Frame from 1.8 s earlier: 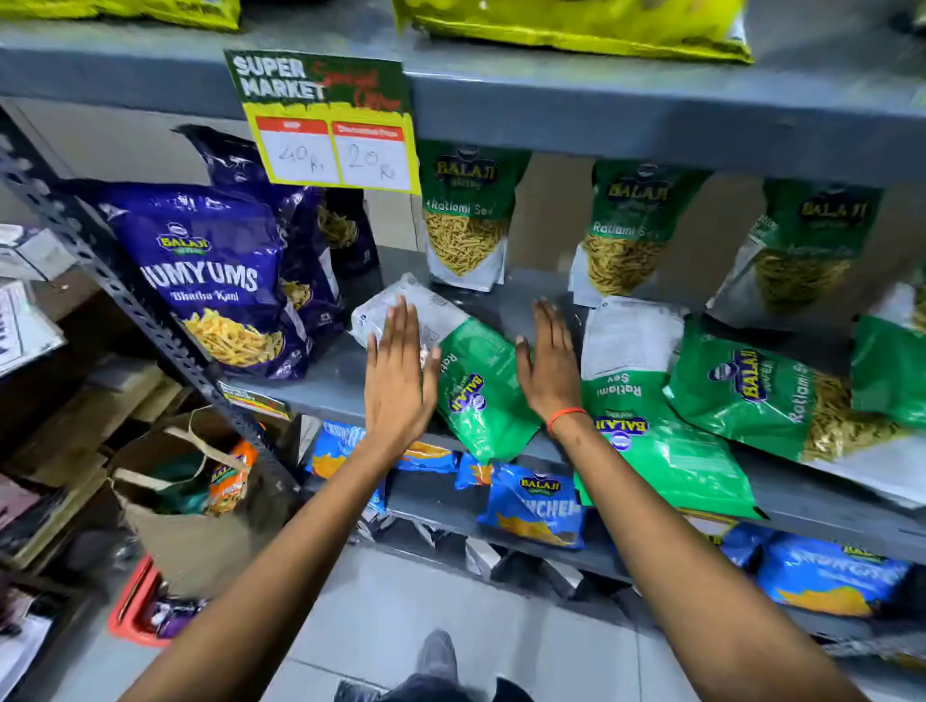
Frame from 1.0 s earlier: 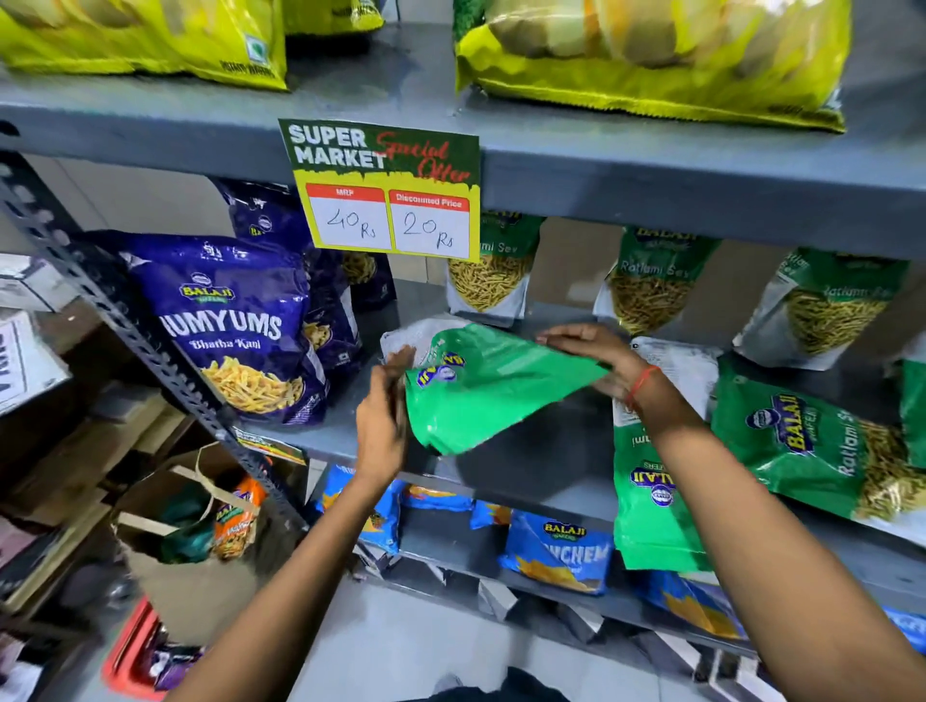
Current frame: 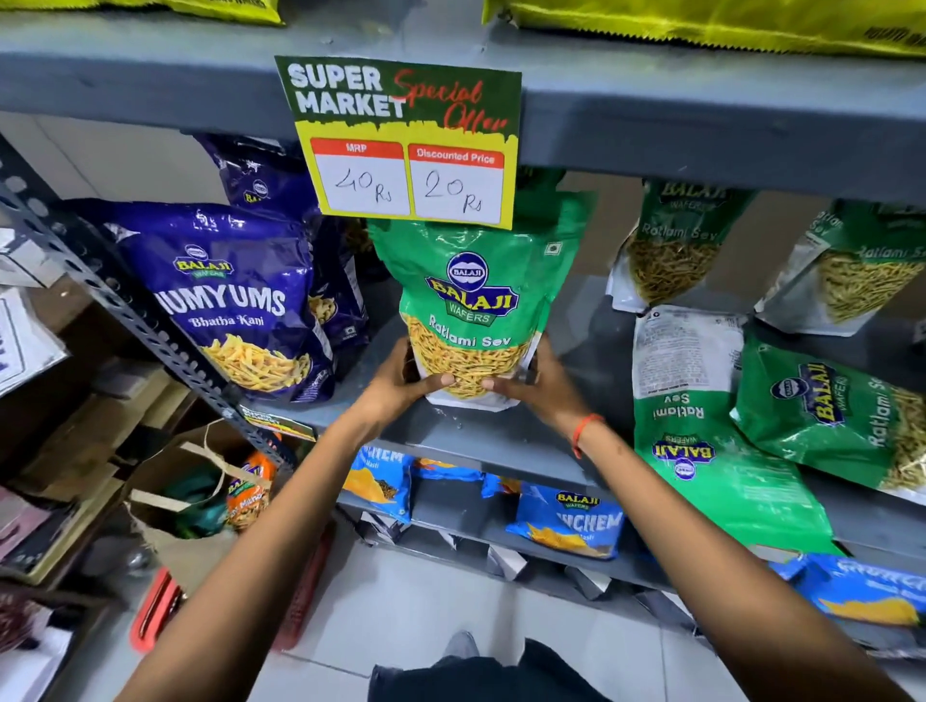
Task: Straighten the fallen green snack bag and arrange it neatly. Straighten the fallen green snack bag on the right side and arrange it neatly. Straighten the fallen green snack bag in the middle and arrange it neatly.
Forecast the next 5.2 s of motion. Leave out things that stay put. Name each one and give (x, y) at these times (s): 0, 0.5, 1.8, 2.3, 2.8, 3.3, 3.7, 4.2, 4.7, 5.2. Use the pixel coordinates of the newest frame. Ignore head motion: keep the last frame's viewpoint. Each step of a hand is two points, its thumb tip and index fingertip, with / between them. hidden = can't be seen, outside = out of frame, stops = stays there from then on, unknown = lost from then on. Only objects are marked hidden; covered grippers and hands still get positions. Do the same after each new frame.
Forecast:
green Balaji Ratlami Sev bag: (475, 307) (471, 311) (453, 313) stops
green Balaji Ratlami Sev bag: (702, 427) (702, 427) (730, 418) (789, 327) (730, 304) (733, 337) (727, 341) stops
green Balaji Ratlami Sev bag: (846, 412) (846, 412) (846, 412) (846, 412) (846, 412) (846, 412) (806, 426) (773, 416) (815, 382) (881, 323)
left hand: (456, 378)/(430, 343) (449, 386)/(433, 344) (682, 367)/(666, 382) (675, 300)/(654, 292) (662, 387)/(635, 336) (663, 441)/(617, 410) (829, 476)/(819, 503) (876, 440)/(846, 469) outside/(890, 407) (902, 334)/(895, 322)
right hand: (481, 383)/(508, 328) (474, 388)/(510, 336) (780, 401)/(763, 374) (756, 402)/(755, 364) (717, 389)/(723, 330) (736, 427)/(738, 373) (837, 385)/(830, 381) (844, 382)/(872, 402) outside/(910, 338) outside

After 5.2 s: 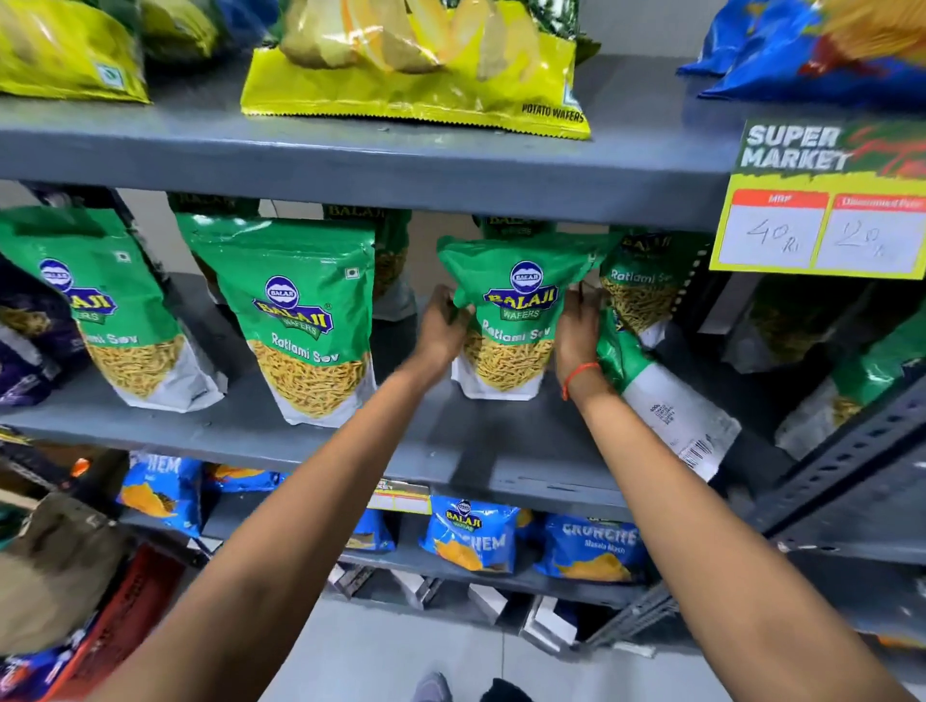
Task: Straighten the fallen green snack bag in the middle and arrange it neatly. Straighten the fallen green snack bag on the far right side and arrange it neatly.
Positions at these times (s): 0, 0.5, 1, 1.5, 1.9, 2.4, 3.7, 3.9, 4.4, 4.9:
green Balaji Ratlami Sev bag: (514, 311) (509, 320) (504, 349) (507, 350) (502, 347) stops
green Balaji Ratlami Sev bag: (658, 398) (658, 398) (658, 398) (658, 398) (673, 430) (651, 419) (653, 343) (650, 358) (669, 363) (670, 364)
left hand: (470, 312)/(462, 303) (488, 372)/(469, 335) (481, 401)/(459, 361) (492, 403)/(465, 369) (506, 409)/(483, 400) (574, 444)/(589, 439) (618, 341)/(632, 335) (614, 358)/(604, 354) (616, 347)/(621, 351) (660, 410)/(628, 372)
right hand: (570, 291)/(568, 289) (553, 292)/(557, 304) (559, 321)/(561, 326) (560, 334)/(564, 339) (593, 390)/(600, 371) (627, 421)/(622, 418) (722, 363)/(697, 356) (725, 380)/(701, 379) (750, 381)/(746, 384) (748, 393)/(721, 387)

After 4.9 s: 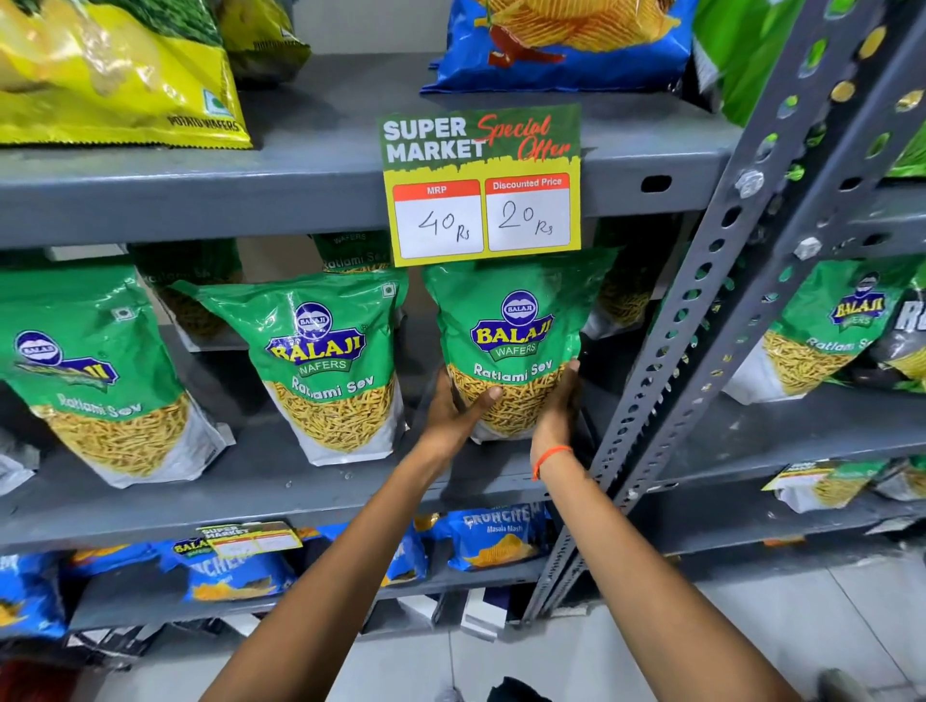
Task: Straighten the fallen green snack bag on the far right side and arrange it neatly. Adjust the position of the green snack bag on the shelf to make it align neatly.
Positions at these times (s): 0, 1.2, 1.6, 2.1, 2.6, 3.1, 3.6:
green Balaji Ratlami Sev bag: (13, 460) (13, 460) (13, 460) (13, 460) (13, 460) (13, 460) outside
green Balaji Ratlami Sev bag: (87, 376) (87, 376) (87, 376) (87, 376) (119, 365) (65, 371) (65, 371)
green Balaji Ratlami Sev bag: (321, 365) (326, 357) (342, 359) (352, 362) stops
left hand: (498, 393)/(470, 360) (322, 404)/(253, 375) (326, 426)/(300, 403) (164, 390)/(61, 370) (117, 446)/(91, 424) outside outside
right hand: (571, 361)/(558, 359) (339, 408)/(390, 371) (330, 407)/(391, 378) (201, 406)/(236, 353) (147, 460)/(193, 410) (18, 446)/(43, 413) outside

